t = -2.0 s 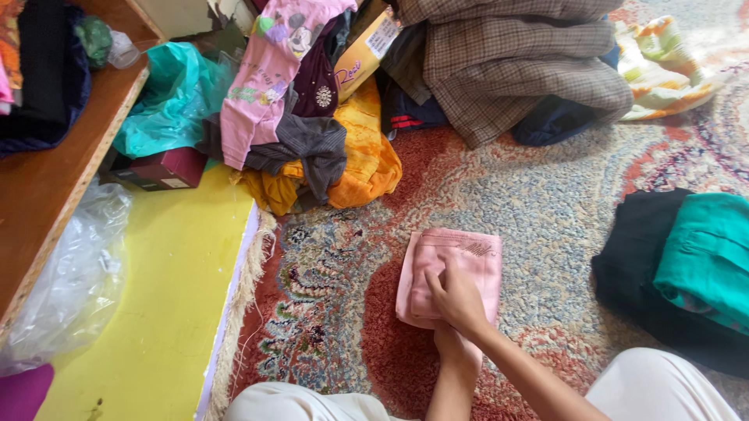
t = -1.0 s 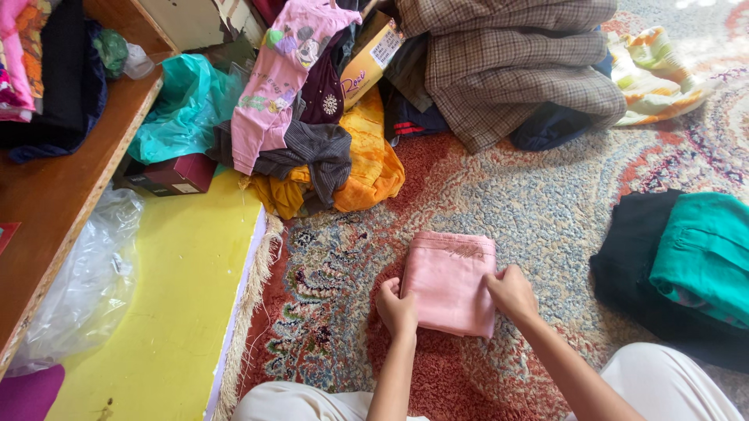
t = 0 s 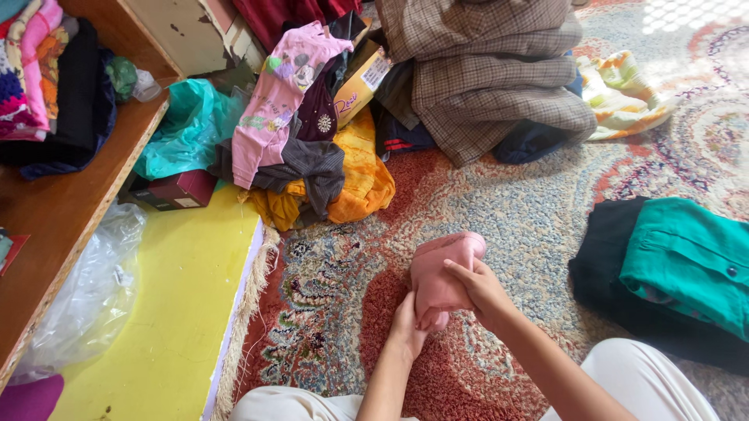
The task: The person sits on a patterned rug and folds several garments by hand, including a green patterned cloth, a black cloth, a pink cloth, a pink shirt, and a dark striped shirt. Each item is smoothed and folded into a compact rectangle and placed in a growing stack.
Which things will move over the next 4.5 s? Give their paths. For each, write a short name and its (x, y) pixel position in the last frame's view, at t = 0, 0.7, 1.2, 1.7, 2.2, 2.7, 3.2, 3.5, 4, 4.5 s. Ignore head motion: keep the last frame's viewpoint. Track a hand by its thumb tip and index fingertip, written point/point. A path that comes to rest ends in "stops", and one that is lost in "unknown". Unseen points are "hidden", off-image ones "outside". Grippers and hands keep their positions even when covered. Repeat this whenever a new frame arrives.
folded pale pink cloth: (445, 274) (657, 255) (720, 259) (689, 260) stops
pink cartoon-print shirt: (280, 97) (280, 97) (280, 97) (280, 97) (280, 97) (280, 97) (273, 114) (319, 258) (405, 246) (424, 283)
left hand: (421, 288)/(440, 292) (587, 236)/(591, 234) (644, 270)/(622, 247) (523, 262)/(519, 256) (316, 228)/(318, 227) (256, 165)/(253, 155) (271, 188)/(273, 185) (284, 238)/(284, 234) (298, 252)/(306, 265) (310, 268)/(310, 244)
right hand: (450, 261)/(448, 263) (693, 242)/(670, 236) (739, 298)/outside (632, 269)/(656, 251) (363, 246)/(366, 244) (290, 151)/(280, 139) (302, 153)/(294, 139) (356, 183)/(354, 177) (490, 190)/(496, 183) (525, 183)/(517, 176)

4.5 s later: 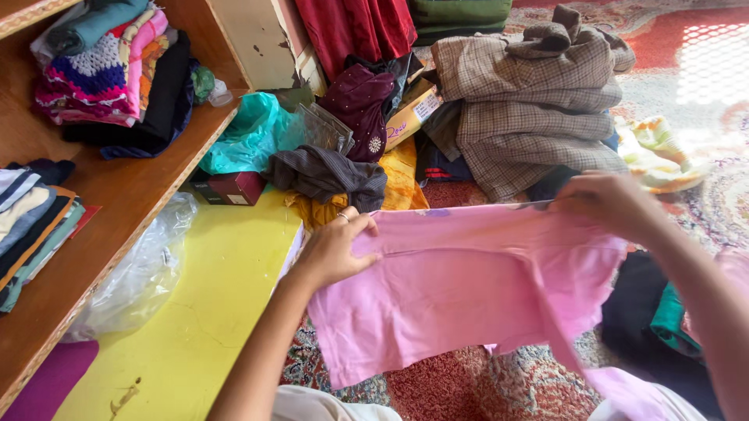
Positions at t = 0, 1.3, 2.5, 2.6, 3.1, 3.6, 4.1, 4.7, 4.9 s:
pink cartoon-print shirt: (462, 287) (455, 304) (448, 309) (451, 310) (445, 309) (477, 279) (483, 204) (467, 317) (469, 322)
left hand: (365, 253)/(369, 233) (369, 296)/(351, 283) (360, 321)/(364, 317) (359, 321)/(362, 318) (352, 319)/(354, 316) (339, 276)/(345, 276) (340, 199)/(342, 201) (372, 369)/(357, 346) (369, 361)/(359, 345)
right hand: (567, 207)/(560, 201) (544, 301)/(562, 315) (532, 365)/(544, 359) (531, 363)/(552, 354) (531, 352)/(532, 356) (607, 260)/(591, 262) (618, 159)/(618, 162) (593, 362)/(603, 353) (582, 349)/(592, 347)

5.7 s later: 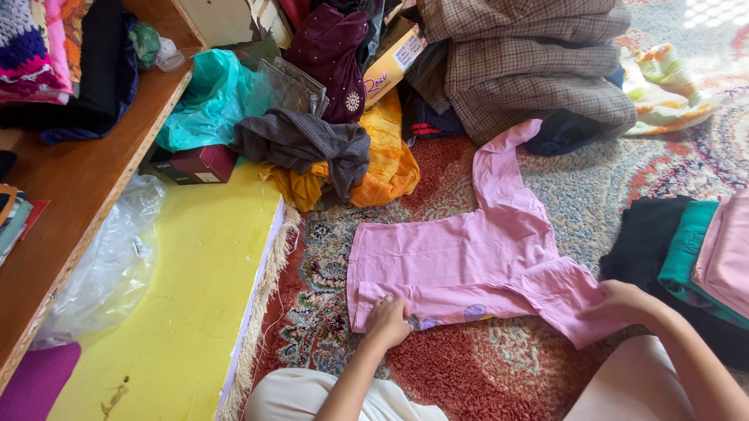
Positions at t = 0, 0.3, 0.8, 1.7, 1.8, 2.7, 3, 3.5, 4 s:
pink cartoon-print shirt: (462, 264) (461, 266) (459, 268) (446, 270) (446, 270) (459, 272) (464, 265) (456, 265) (454, 266)
left hand: (410, 329)/(406, 318) (410, 335)/(402, 319) (377, 325)/(380, 325) (506, 265)/(504, 264) (501, 262)/(499, 262) (417, 235)/(421, 225) (461, 224)/(468, 201) (382, 292)/(388, 293) (379, 296)/(384, 302)
right hand: (582, 314)/(599, 303) (597, 294)/(599, 279) (585, 241)/(573, 246) (536, 265)/(530, 252) (538, 266)/(534, 254) (558, 267)/(565, 268) (562, 270)/(568, 272) (553, 272)/(551, 264) (547, 281)/(543, 277)

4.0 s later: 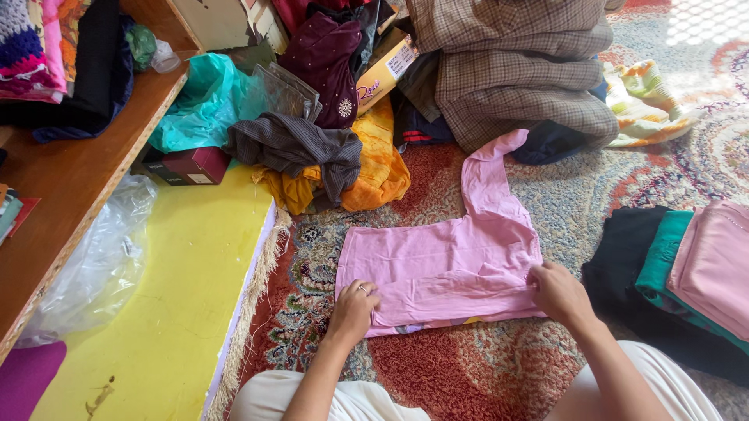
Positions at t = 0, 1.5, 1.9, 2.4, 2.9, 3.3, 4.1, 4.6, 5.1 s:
pink cartoon-print shirt: (445, 271) (445, 269) (452, 273) (452, 294) (453, 292) (452, 291) (458, 290) (451, 290) (445, 292)
left hand: (371, 302)/(376, 308) (367, 230)/(372, 224) (360, 239)/(365, 244) (365, 292)/(368, 296) (391, 299)/(391, 279) (395, 284)/(386, 261) (396, 284)/(386, 259) (452, 261)/(462, 264) (432, 291)/(432, 290)
right hand: (536, 287)/(532, 283) (470, 212)/(466, 203) (514, 221)/(517, 213) (552, 298)/(552, 291) (488, 273)/(485, 263) (494, 253)/(499, 244) (597, 221)/(599, 221) (503, 260)/(507, 263) (527, 269)/(532, 271)

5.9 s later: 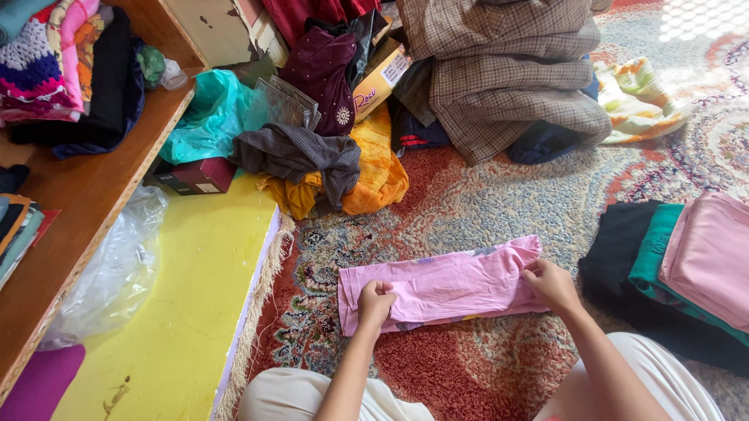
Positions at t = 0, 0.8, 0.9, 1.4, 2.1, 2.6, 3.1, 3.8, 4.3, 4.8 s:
pink cartoon-print shirt: (447, 288) (445, 287) (444, 288) (448, 288) (458, 286) (494, 271) (503, 279) (491, 278) (486, 268) (476, 238)
left hand: (394, 294)/(391, 289) (376, 294)/(366, 284) (375, 295)/(362, 285) (376, 291)/(339, 300) (390, 285)/(384, 286) (500, 296)/(474, 259) (467, 276)/(453, 279) (450, 279)/(443, 278) (443, 265)/(436, 264) (437, 253)/(443, 255)
right hand: (524, 273)/(529, 270) (496, 272)/(507, 248) (500, 274)/(512, 252) (500, 275)/(513, 255) (491, 267)/(498, 253) (487, 271)/(483, 275) (536, 276)/(540, 270) (489, 270)/(507, 249) (458, 318)/(453, 263) (499, 240)/(495, 225)

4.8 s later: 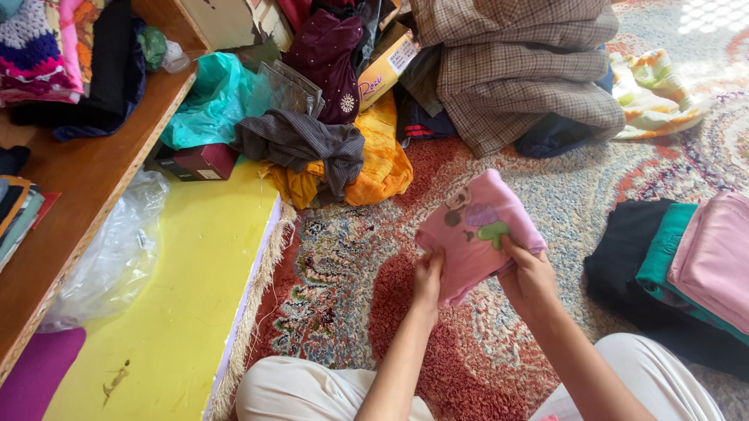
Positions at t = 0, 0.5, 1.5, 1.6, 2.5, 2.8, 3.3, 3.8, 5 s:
pink cartoon-print shirt: (480, 234) (462, 239) (466, 271) (479, 261) (718, 259) (711, 259) (684, 258) stops
dark gray striped shirt: (302, 141) (302, 141) (302, 141) (302, 141) (302, 141) (302, 141) (302, 141) (302, 141) (348, 129)
left hand: (439, 248)/(445, 250) (430, 259)/(426, 251) (435, 263)/(434, 264) (445, 254)/(444, 254) (655, 261)/(661, 224) (629, 275)/(667, 246) (551, 287)/(537, 248) (353, 216)/(343, 203) (264, 123)/(259, 113)
right hand: (504, 237)/(500, 221) (515, 243)/(505, 232) (506, 267)/(509, 267) (524, 259)/(529, 258) outside (696, 283)/(734, 257) (634, 273)/(657, 248) (383, 219)/(383, 194) (433, 87)/(430, 74)

